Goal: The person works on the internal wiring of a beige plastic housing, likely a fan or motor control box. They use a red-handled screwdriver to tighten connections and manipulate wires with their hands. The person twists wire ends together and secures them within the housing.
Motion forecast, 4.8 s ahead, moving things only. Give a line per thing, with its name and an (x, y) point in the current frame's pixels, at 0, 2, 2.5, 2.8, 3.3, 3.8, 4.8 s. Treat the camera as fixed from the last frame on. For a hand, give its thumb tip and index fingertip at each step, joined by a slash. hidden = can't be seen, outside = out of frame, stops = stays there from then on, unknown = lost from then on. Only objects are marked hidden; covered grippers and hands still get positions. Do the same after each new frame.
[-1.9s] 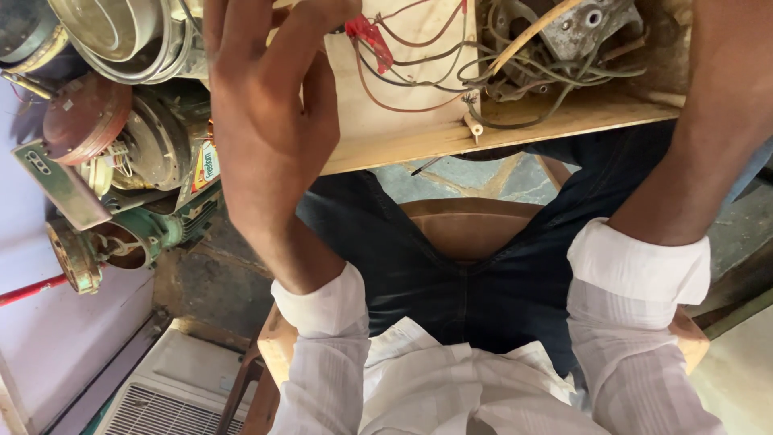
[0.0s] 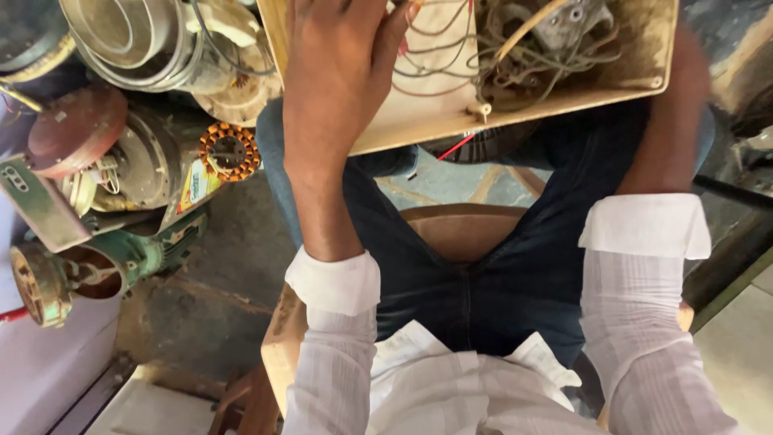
beige plastic housing with wiring: (465, 42) (472, 64) (477, 60) (472, 44) (489, 26) (475, 30) (463, 83)
red T-handle screwdriver: hidden (751, 87) (769, 32) outside outside outside (674, 10)
left hand: (403, 15)/(391, 0) outside outside outside/(298, 1) outside outside (466, 12)/outside
right hand: (607, 38)/(617, 32) (771, 103)/(758, 107) (740, 79)/(731, 81) (763, 48)/(754, 48) outside outside (760, 53)/outside

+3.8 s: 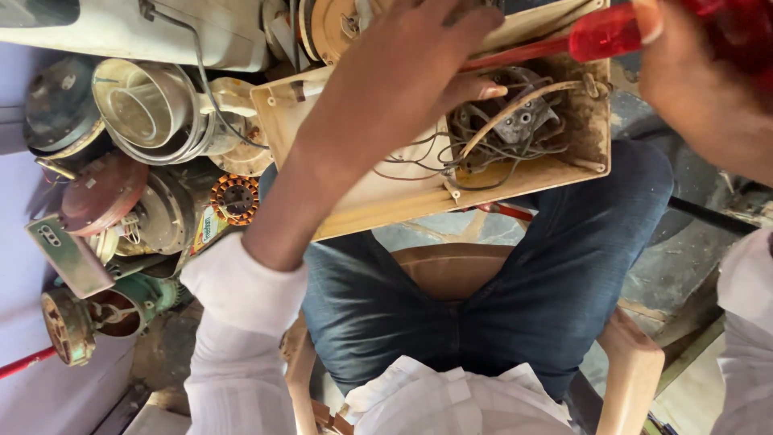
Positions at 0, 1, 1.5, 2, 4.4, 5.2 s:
beige plastic housing with wiring: (437, 121) (436, 150) (435, 170) (429, 160) (430, 179) (433, 176)
red T-handle screwdriver: (592, 36) (600, 102) (615, 120) (579, 135) (492, 151) (462, 133)
left hand: (486, 92)/(488, 20) (434, 92)/(475, 42) (425, 104)/(474, 63) (427, 102)/(473, 66) (468, 116)/(475, 104) (458, 122)/(463, 106)
right hand: (613, 79)/(611, 52) (663, 148)/(668, 114) (693, 163)/(712, 130) (638, 153)/(656, 114) (525, 176)/(559, 164) (576, 176)/(540, 172)

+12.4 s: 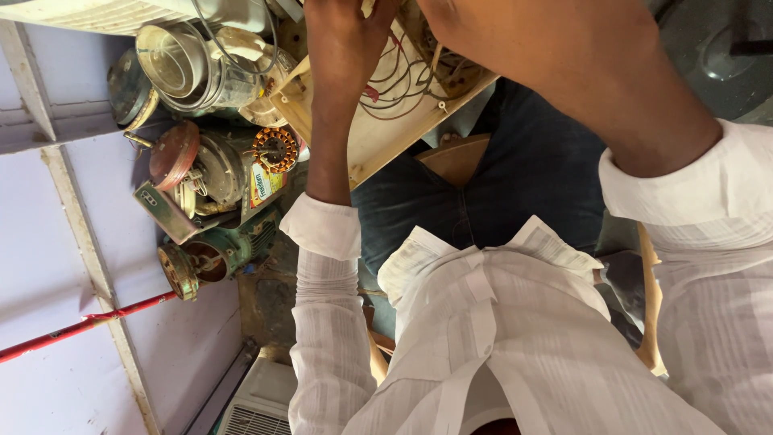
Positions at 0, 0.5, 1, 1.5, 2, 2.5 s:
beige plastic housing with wiring: hidden hidden (406, 58) (414, 43) (420, 51) (425, 50)
red T-handle screwdriver: hidden hidden (174, 2) outside (262, 1) (264, 0)

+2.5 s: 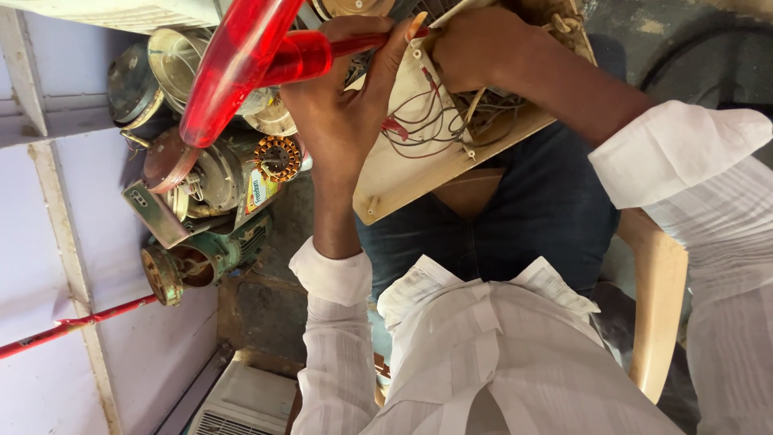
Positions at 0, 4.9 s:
red T-handle screwdriver: (300, 56) (377, 44)
left hand: (408, 31)/(385, 28) (419, 42)/(420, 28)
right hand: (447, 70)/(455, 68) (516, 54)/(548, 39)

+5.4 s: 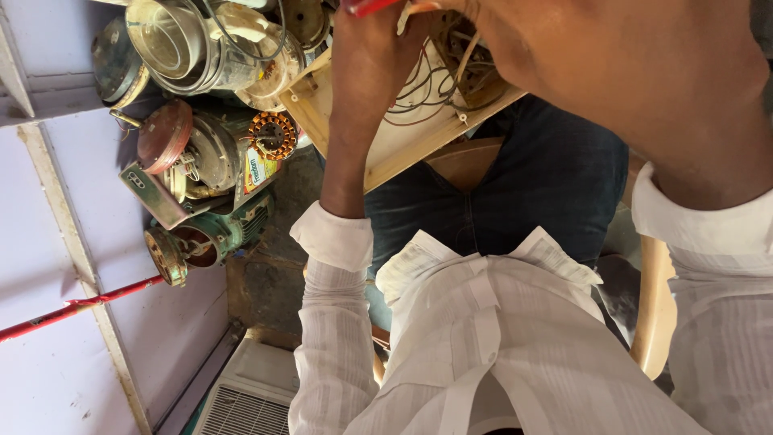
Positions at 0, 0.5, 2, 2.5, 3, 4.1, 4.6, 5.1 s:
beige plastic housing with wiring: (429, 70) (434, 69) (437, 70) (439, 71) (447, 72) (453, 82) stops
red T-handle screwdriver: (368, 6) (472, 11) hidden hidden (223, 13) (285, 102) (293, 99) (305, 96)
left hand: (431, 10)/outside outside (434, 1)/outside outside outside (400, 18)/(372, 26) (404, 19)/(378, 25) (413, 25)/(389, 27)
right hand: (510, 20)/outside (502, 36)/outside (499, 34)/outside (525, 24)/(545, 3) unknown

